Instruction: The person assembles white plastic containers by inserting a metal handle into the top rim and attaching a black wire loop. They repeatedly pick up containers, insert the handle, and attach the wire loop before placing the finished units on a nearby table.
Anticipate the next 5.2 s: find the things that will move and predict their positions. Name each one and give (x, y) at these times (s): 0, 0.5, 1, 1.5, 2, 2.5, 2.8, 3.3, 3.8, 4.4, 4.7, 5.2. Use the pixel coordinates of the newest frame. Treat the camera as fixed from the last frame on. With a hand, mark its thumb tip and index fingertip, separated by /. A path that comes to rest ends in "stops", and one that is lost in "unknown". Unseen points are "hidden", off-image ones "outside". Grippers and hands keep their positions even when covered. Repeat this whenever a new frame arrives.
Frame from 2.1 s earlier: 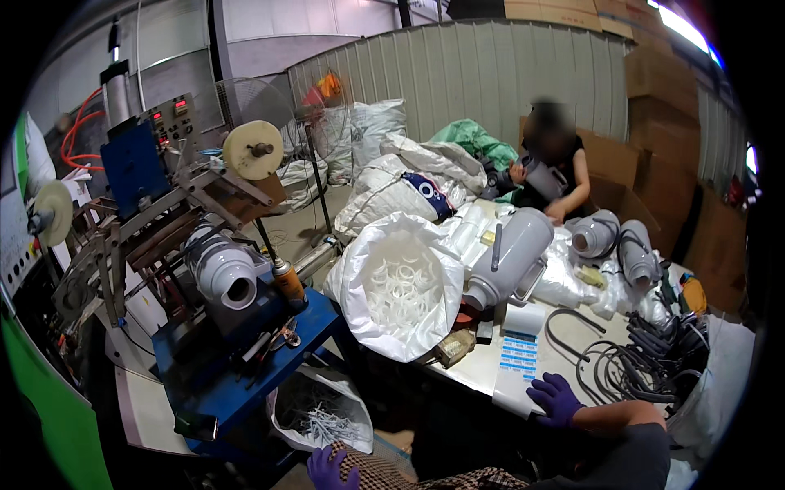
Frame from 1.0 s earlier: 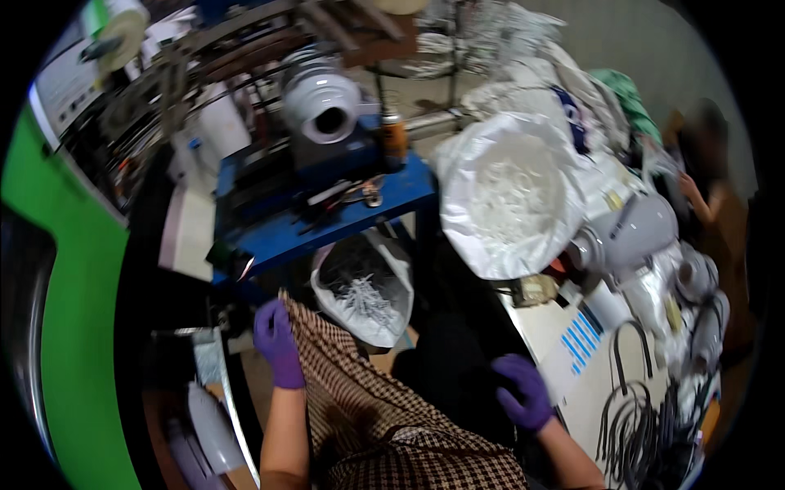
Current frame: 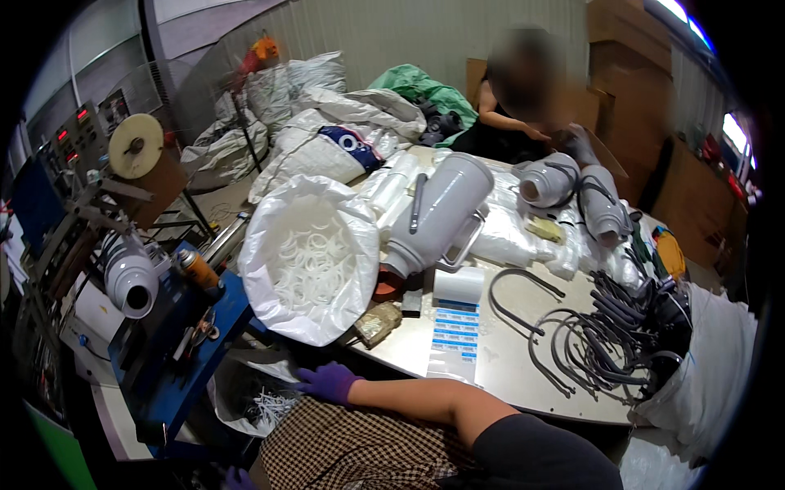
white plastic flask shell: outside outside outside outside outside outside (255, 486) outside (243, 453) (214, 425) (217, 478) (246, 488)
white plastic ring: hidden hidden hidden hidden hidden hidden hidden hidden hidden hidden (328, 253) (269, 456)
left hand: (238, 471)/(238, 471) (240, 452)/(240, 460) outside outside outside outside outside outside/(258, 487) (303, 463)/(284, 448) (240, 439)/(193, 434) outside (274, 481)/(238, 477)
right hand: (306, 388)/(306, 375) (348, 377)/(346, 375) (370, 387)/(354, 379) outside outside (275, 432)/(261, 413) (291, 489)/(262, 448) outside (323, 485)/(301, 468) (328, 295)/(310, 298) (335, 269)/(330, 267) (283, 467)/(267, 460)

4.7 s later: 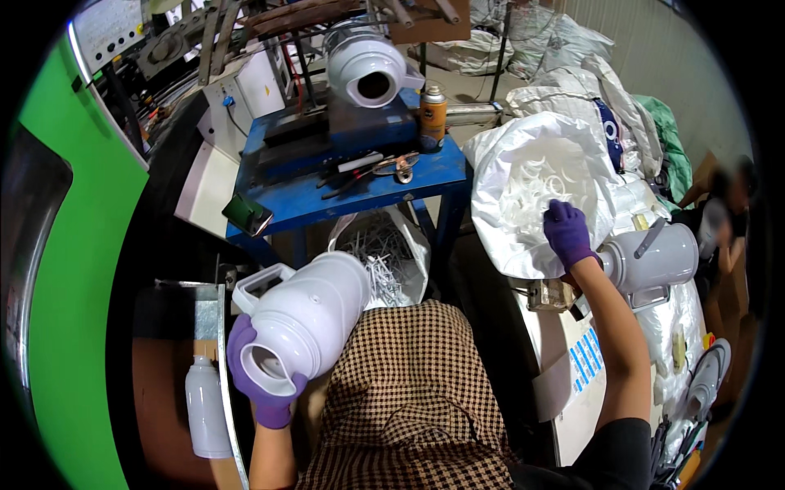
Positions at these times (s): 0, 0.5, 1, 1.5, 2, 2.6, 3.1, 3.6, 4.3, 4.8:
white plastic flask shell: (365, 66) (365, 66) (365, 66) (365, 66) (365, 66) (365, 66) (365, 66) (364, 63) (452, 375) (426, 354)
white plastic flask shell: (307, 318) (315, 348) (313, 342) (341, 336) (403, 335) (402, 333) (394, 335) (324, 320) (394, 83) (388, 62)
white plastic ring: (554, 203) (398, 340) (356, 358) hidden hidden hidden hidden hidden hidden hidden
small blue sticker: hidden hidden hidden hidden (578, 380) (483, 310) hidden hidden hidden hidden
left hand: (310, 369)/(251, 328) (354, 357)/(328, 330) (364, 360)/(358, 334) (379, 372)/(376, 348) (391, 440)/(410, 433) (374, 393)/(411, 415) (393, 429)/(406, 413) (324, 396)/(293, 355) (401, 163)/(419, 114) (460, 205)/(482, 152)
right hand: (549, 221)/(547, 215) (399, 361)/(391, 343) (366, 368)/(358, 362) (363, 397)/(353, 386) (572, 390)/(581, 383) (493, 303)/(493, 302) (407, 273)/(418, 240) (375, 136)/(378, 97) (486, 358)/(495, 332) (460, 291)/(458, 223)

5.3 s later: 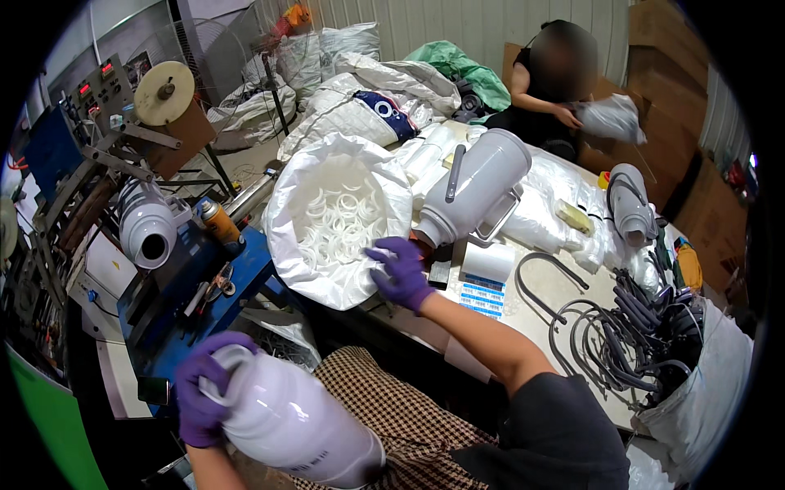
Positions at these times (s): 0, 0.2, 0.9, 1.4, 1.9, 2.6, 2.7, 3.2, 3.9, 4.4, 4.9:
white plastic flask shell: (294, 419) (289, 426) (316, 432) (293, 439) (317, 439) (315, 427) (306, 442) (250, 476) (237, 469) (544, 220) (565, 215)
gray curved handle: (541, 277) (542, 261) (333, 239) (238, 314) outside (246, 294) (256, 293) (227, 317) (350, 403) (592, 235) hidden
left hand: (248, 396)/(228, 384) (185, 360)/(212, 348) (246, 361)/(268, 335) (235, 376)/(261, 351) (238, 374)/(268, 351) (202, 397)/(209, 367) (209, 384)/(225, 345) (230, 377)/(246, 365) (213, 406)/(218, 384) outside outside
right hand: (375, 273)/(368, 252) (512, 255)/(512, 243) (409, 294)/(395, 278) (284, 359)/(287, 345) (310, 445)/(293, 449) (295, 325)/(278, 323) (317, 312)/(298, 322) (309, 312)/(287, 331) (277, 339)/(259, 347) (524, 230)/(521, 216) (487, 246)/(478, 227)

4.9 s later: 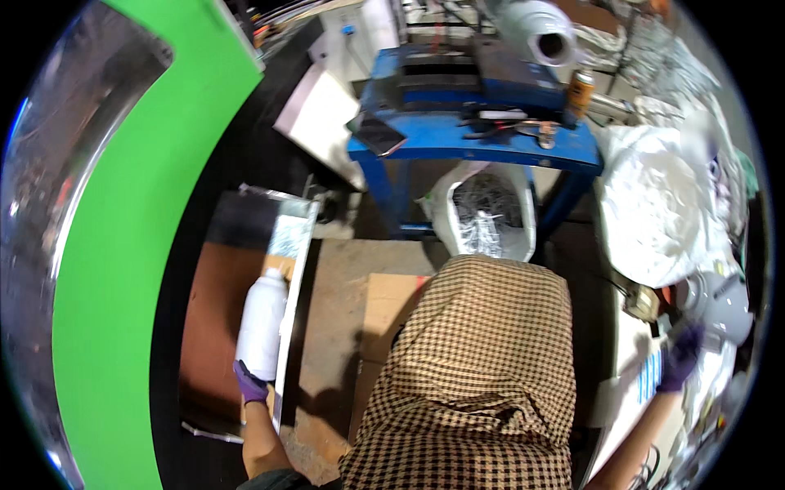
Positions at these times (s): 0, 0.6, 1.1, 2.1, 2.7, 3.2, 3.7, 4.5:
white plastic flask shell: (261, 325) (423, 289) (412, 294) (545, 238) (581, 222) (574, 223) (585, 222) (537, 225)
white plastic ring: hidden hidden hidden hidden (655, 209) hidden hidden (551, 289)
left hand: (235, 363)/(247, 358) (345, 349)/(327, 320) (442, 339)/(415, 272) (527, 329)/(552, 310) (530, 276)/(534, 234) (550, 288)/(556, 259) (543, 270)/(541, 237) (518, 287)/(519, 236)
right hand: (684, 340)/(695, 322) (525, 308)/(501, 237) (439, 368)/(438, 280) (516, 357)/(512, 335) (649, 219)/(654, 206) (531, 338)/(536, 293) (541, 309)/(542, 274) (533, 322)/(538, 289)

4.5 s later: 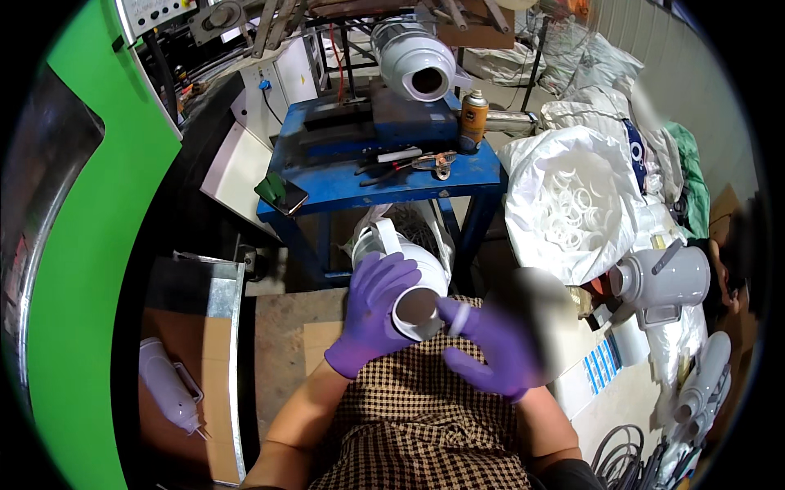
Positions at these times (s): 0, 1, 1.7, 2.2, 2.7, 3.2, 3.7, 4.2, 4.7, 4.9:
white plastic flask shell: (415, 60) (415, 60) (415, 60) (415, 60) (415, 60) (530, 267) (469, 351) (496, 353) (419, 326) (432, 356)
white plastic flask shell: (402, 279) (458, 309) (432, 329) (421, 326) (362, 317) (306, 177) (389, 53) (384, 67) stops
gray curved handle: hidden hidden hidden hidden hidden hidden hidden (663, 417) (663, 417) (633, 428)
small blue sticker: hidden hidden (568, 344) (424, 265) hidden hidden hidden hidden hidden hidden
left hand: (431, 320)/(421, 275) (437, 394)/(450, 375) (413, 427)/(429, 425) (411, 422)/(433, 414) (335, 402)/(317, 360) (264, 275)/(247, 215) (423, 94)/(430, 67) (451, 353)/(454, 321) (410, 202)/(414, 197) (436, 243)/(444, 249)
right hand: (446, 352)/(445, 322) (483, 417)/(479, 404) (572, 349)/(577, 345) (430, 266)/(442, 245) (417, 149)/(428, 106) (556, 349)/(592, 329) (473, 340)/(469, 308) (561, 264)/(582, 242) (609, 423)/(619, 423) (582, 471)/(593, 470)

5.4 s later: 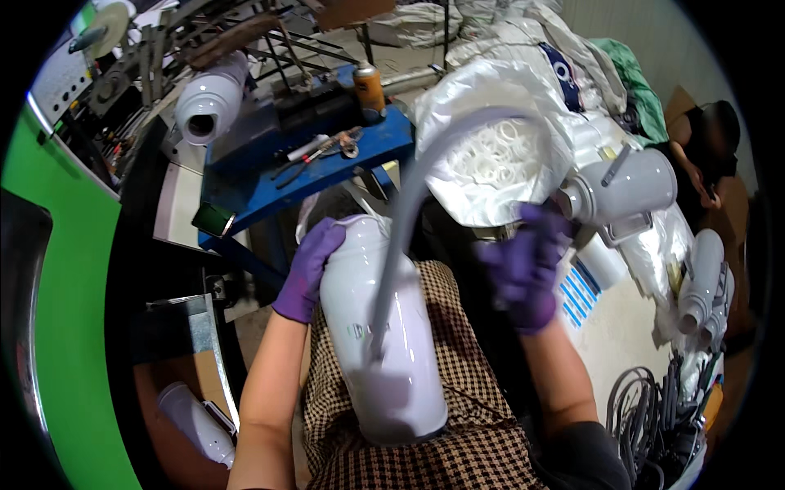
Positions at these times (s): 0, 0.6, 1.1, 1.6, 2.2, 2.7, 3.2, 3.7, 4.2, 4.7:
white plastic flask shell: (381, 333) (362, 334) (391, 324) (387, 333) (380, 336) (388, 331) (385, 331) (609, 198) hidden hidden
white plastic flask shell: (196, 424) (196, 424) (196, 424) (196, 424) (196, 424) (196, 424) (196, 424) (196, 424) (196, 424) (203, 410)
gray curved handle: (442, 153) (288, 373) (365, 166) (331, 175) (384, 174) (434, 241) (456, 419) (649, 220) hidden hidden
left hand: (342, 224)/(358, 230) (319, 242)/(351, 228) (338, 237)/(341, 203) (319, 232)/(333, 226) (334, 247)/(346, 232) (372, 262)/(364, 263) (382, 373)/(405, 361) (290, 347)/(293, 334) (236, 435)/(240, 432) (235, 459)/(242, 464)
right hand: (526, 224)/(495, 204) (362, 343)/(366, 312) (410, 225)/(391, 207) (454, 193)/(399, 208) (393, 248)/(380, 219) (410, 224)/(382, 218) (397, 231)/(364, 228) (669, 281)/(662, 253) (567, 250)/(569, 232) (255, 440)/(246, 392)

